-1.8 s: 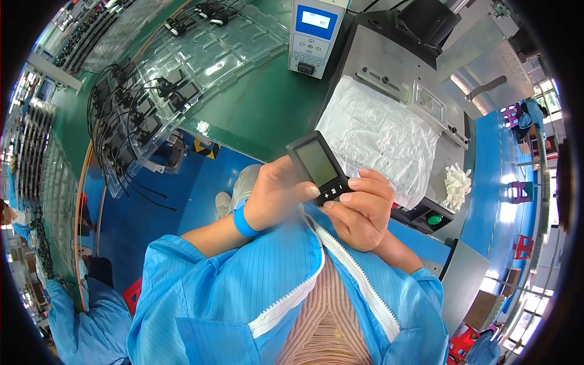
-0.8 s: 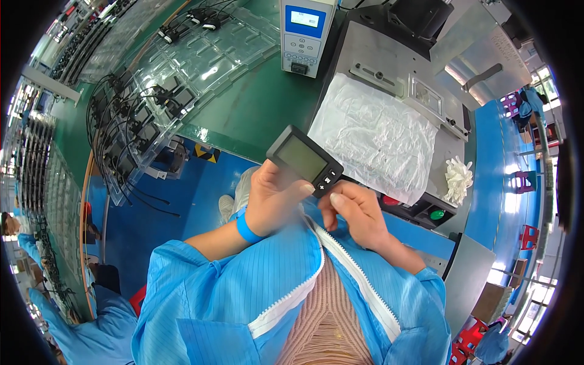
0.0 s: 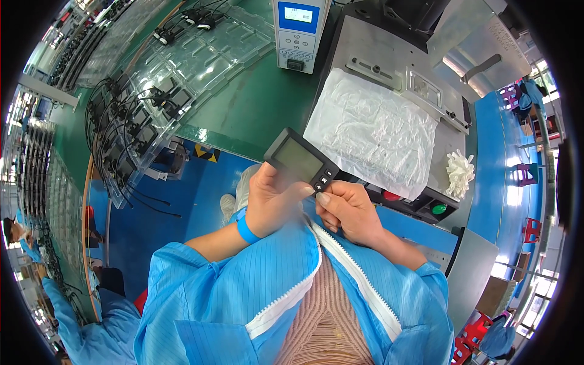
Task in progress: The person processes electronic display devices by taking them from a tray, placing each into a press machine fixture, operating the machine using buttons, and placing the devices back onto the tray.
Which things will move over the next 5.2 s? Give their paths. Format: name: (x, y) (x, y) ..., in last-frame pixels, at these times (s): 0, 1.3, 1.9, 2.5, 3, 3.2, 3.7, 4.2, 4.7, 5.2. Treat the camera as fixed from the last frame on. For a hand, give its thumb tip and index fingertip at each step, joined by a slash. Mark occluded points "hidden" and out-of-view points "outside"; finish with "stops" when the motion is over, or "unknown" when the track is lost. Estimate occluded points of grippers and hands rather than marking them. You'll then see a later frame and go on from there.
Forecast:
black display device with cable: (302, 161) (303, 163) (309, 167) (310, 161) (303, 160) (304, 161) (308, 162) (307, 163) (302, 168) (282, 189)
right hand: (319, 197)/(318, 210) (321, 197)/(320, 209) (335, 184)/(326, 198) (321, 188)/(311, 202) (312, 190)/(306, 205) (312, 192)/(307, 206) (314, 194)/(310, 206) (313, 194)/(310, 207) (312, 198)/(307, 205) (318, 199)/(325, 191)

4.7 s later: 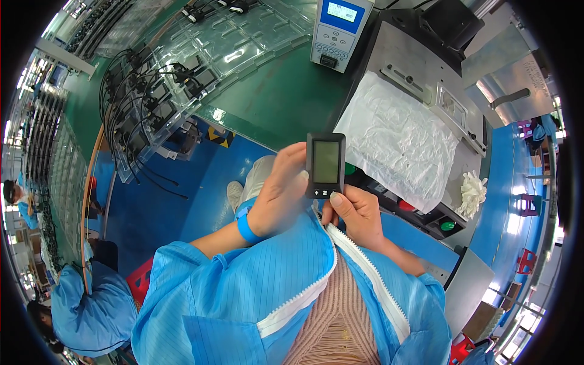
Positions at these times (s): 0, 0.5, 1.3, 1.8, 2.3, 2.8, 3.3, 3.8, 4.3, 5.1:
black display device with cable: (326, 165) (303, 184) (303, 192) (299, 183) (199, 123) (174, 47) hidden hidden hidden hidden
black display device with cable: hidden hidden hidden hidden (233, 2) (233, 2) (233, 2) outside outside (490, 288)
left hand: (305, 185)/(310, 154) (321, 223)/(312, 164) (323, 221)/(308, 170) (320, 214)/(304, 163) (216, 153)/(202, 110) (169, 62)/(164, 54) (218, 22)/(209, 19) (237, 14)/(227, 8) (182, 32)/outside (389, 213)/(429, 197)
right hand: (332, 198)/(325, 204) (338, 199)/(347, 192) (336, 208)/(337, 208) (332, 215)/(336, 205) (320, 208)/(318, 196) (356, 217)/(352, 215) (343, 214)/(349, 207) (337, 225)/(339, 219) (355, 222)/(348, 216) (420, 232)/(430, 231)

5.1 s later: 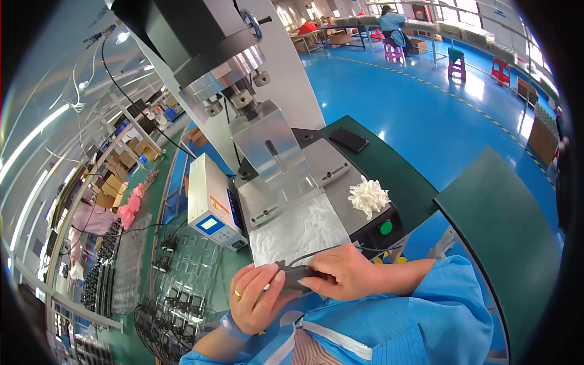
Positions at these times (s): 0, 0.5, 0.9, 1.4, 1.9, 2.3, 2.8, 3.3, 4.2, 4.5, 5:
black display device with cable: (297, 276) (282, 291) (272, 280) (275, 200) (295, 187) (296, 188) (300, 190) hidden hidden hidden hidden
white plastic sheet: (297, 231) (297, 231) (297, 231) (297, 231) (297, 231) (297, 231) (297, 231) (310, 219) (332, 193) stops
left hand: (293, 291)/(281, 271) (283, 299)/(271, 286) (275, 295)/(264, 282) (278, 215)/(269, 197) (296, 198)/(288, 185) (295, 204)/(292, 192) (304, 199)/(299, 197) (263, 244)/(254, 231) (288, 283)/(269, 263) (294, 290)/(265, 265) (296, 279)/(274, 252)
right hand: (307, 283)/(312, 276) (356, 259)/(353, 250) (317, 224)/(311, 218) (319, 217)/(311, 209) (328, 226)/(323, 221) (329, 230)/(323, 225) (329, 232)/(323, 223) (326, 198)/(317, 176) (368, 168)/(363, 141) (398, 223)/(388, 179) (385, 215)/(384, 180)

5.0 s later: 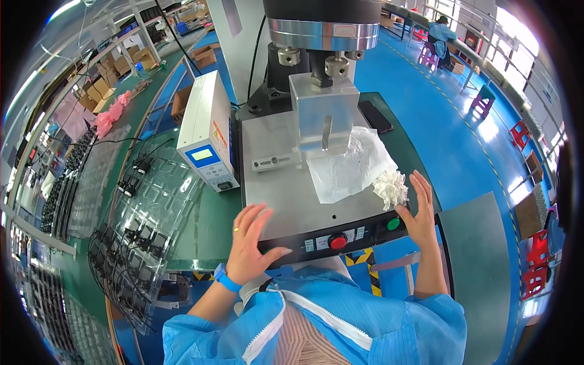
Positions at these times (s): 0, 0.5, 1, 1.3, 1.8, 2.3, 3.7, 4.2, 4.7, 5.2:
black display device with cable: hidden hidden hidden hidden (319, 146) (321, 143) (271, 302) (224, 259) (243, 263) (246, 265)
white plastic sheet: (349, 164) (349, 164) (341, 165) (307, 192) (292, 211) stops
white tape strip: hidden hidden hidden hidden hidden hidden hidden (244, 248) (267, 257) (268, 258)
left hand: (287, 248)/(273, 210) (321, 213)/(320, 188) (307, 192)/(308, 187) (255, 225)/(255, 221) (250, 242)/(247, 230) (293, 260)/(296, 222) (288, 301)/(278, 259) (234, 280)/(236, 247) (256, 289)/(249, 248) (261, 289)/(250, 250)
right hand: (395, 210)/(409, 176) (402, 210)/(406, 192) (397, 214)/(396, 200) (383, 219)/(379, 207) (352, 199)/(347, 184) (315, 141)/(315, 130) (292, 290)/(282, 290) (278, 242)/(269, 237) (279, 256)/(272, 256) (281, 255)/(277, 255)

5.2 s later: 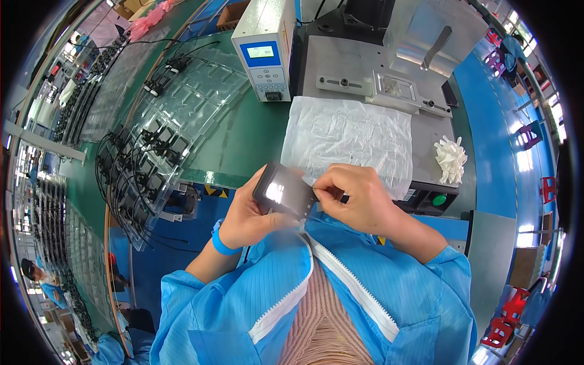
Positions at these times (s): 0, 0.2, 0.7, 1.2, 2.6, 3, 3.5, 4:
black display device with cable: (286, 193) (286, 192) (265, 172) (248, 161) (148, 122) hidden hidden hidden
black display device with cable: (153, 89) (153, 89) (153, 89) (153, 89) (153, 89) (155, 88) (151, 82) (115, 98)
white tape strip: (312, 190) (317, 192) (308, 210) (454, 170) hidden hidden hidden hidden
left hand: (296, 226)/(295, 175) (294, 223)/(295, 175) (280, 191)/(268, 150) (248, 182)/(247, 140) (147, 130)/(142, 122) (162, 99)/(154, 93) (159, 90)/(148, 84) (151, 126)/(158, 96)
right hand: (328, 190)/(324, 190) (326, 192)/(324, 190) (334, 237)/(333, 236) (455, 180)/(454, 173) (418, 178)/(420, 159) (418, 185)/(423, 164) (411, 182)/(415, 162) (411, 171)/(412, 152)

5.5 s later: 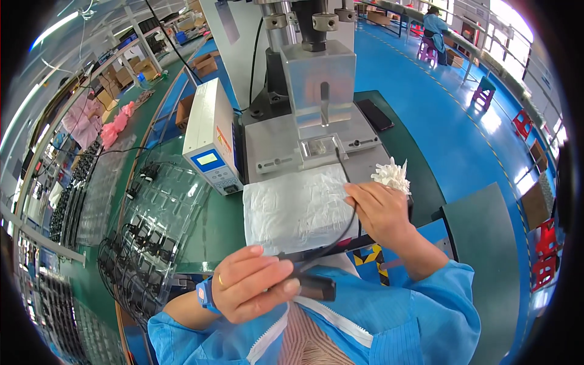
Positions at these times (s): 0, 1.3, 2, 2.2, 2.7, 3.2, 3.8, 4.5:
black display device with cable: (306, 284) (328, 145) (325, 141) (325, 141) hidden hidden hidden hidden
white plastic sheet: (299, 210) (299, 210) (298, 214) (311, 189) (344, 157) (344, 162) stops
left hand: (292, 284)/(293, 278) (315, 160)/(314, 143) (310, 155)/(306, 141) (275, 153)/(270, 139) (263, 219)/(257, 197) (277, 257)/(262, 216) (300, 227)/(290, 195) (298, 193)/(300, 186)
right hand: (353, 197)/(351, 189) (345, 200)/(342, 191) (337, 201)/(329, 186) (339, 178)/(336, 154) (378, 135)/(379, 115) (401, 226)/(413, 183) (401, 202)/(405, 181) (396, 209)/(394, 197)

